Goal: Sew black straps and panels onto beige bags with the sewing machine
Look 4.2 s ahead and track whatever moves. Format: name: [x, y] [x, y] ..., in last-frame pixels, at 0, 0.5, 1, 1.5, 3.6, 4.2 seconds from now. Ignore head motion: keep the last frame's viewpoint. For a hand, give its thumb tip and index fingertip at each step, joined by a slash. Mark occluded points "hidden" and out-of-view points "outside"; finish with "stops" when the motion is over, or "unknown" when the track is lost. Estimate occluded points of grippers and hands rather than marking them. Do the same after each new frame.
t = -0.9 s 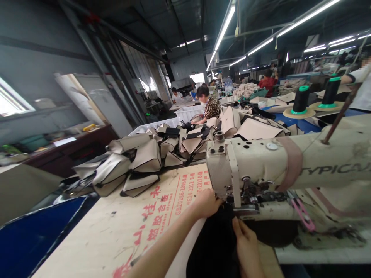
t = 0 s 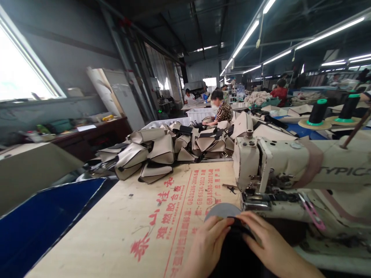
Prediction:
beige bag with black lining, flap and buckle strap: [237, 253] [237, 245] [241, 246] [241, 241] [212, 269] [205, 267]
left hand: [227, 232]/[234, 224] [227, 224]/[229, 219] [232, 232]/[240, 226] [236, 225]/[241, 231] outside/[197, 275] [234, 244]/[230, 247]
right hand: [244, 234]/[236, 223] [241, 232]/[238, 237] [246, 232]/[243, 232] [247, 227]/[239, 227] [238, 233]/[231, 235] [241, 234]/[233, 232]

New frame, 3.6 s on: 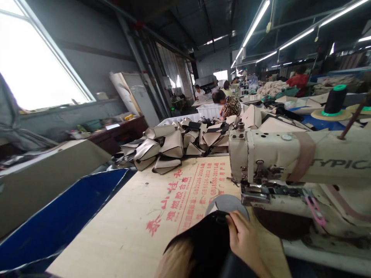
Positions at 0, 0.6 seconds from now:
beige bag with black lining, flap and buckle strap: [206, 246] [198, 243]
left hand: [190, 257]/[195, 250] [225, 227]/[222, 230]

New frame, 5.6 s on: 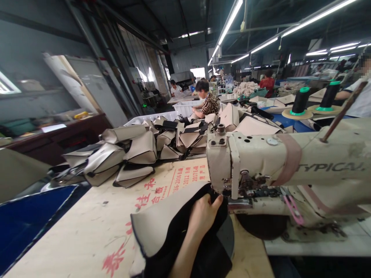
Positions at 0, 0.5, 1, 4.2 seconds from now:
beige bag with black lining, flap and buckle strap: [181, 234] [179, 233] [182, 235] [156, 239]
left hand: [219, 197]/[211, 209] [220, 198]/[214, 210] [219, 199]/[211, 213] [175, 251]/[176, 243]

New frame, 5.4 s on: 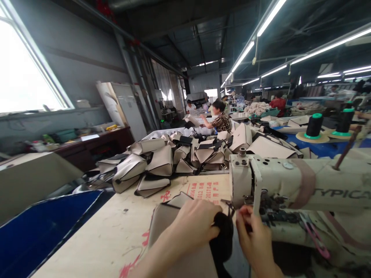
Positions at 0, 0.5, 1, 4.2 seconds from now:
beige bag with black lining, flap and buckle strap: [188, 238] [194, 263] outside [253, 269]

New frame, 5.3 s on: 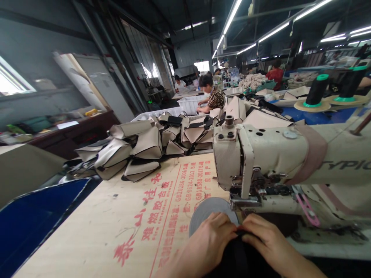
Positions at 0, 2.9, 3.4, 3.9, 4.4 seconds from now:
beige bag with black lining, flap and buckle strap: [239, 259] [183, 220] [185, 221] stops
left hand: [233, 235]/[238, 239] [233, 200]/[229, 198] [227, 195]/[228, 197] stops

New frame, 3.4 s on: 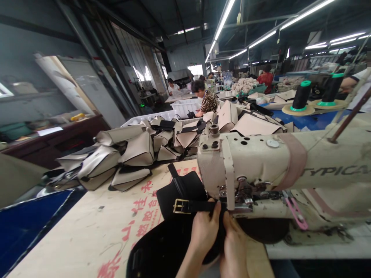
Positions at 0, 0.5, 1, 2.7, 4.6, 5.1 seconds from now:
beige bag with black lining, flap and buckle strap: [176, 236] [176, 237] [177, 236] [180, 230] [182, 219] [178, 220]
left hand: [219, 204]/[221, 206] [218, 203]/[221, 208] [218, 202]/[221, 206] [218, 203]/[220, 205] [214, 196]/[218, 196] [201, 192]/[203, 203]
right hand: [225, 214]/[219, 210] [224, 213]/[222, 209] [226, 209]/[221, 210] [267, 236]/[262, 240] unknown

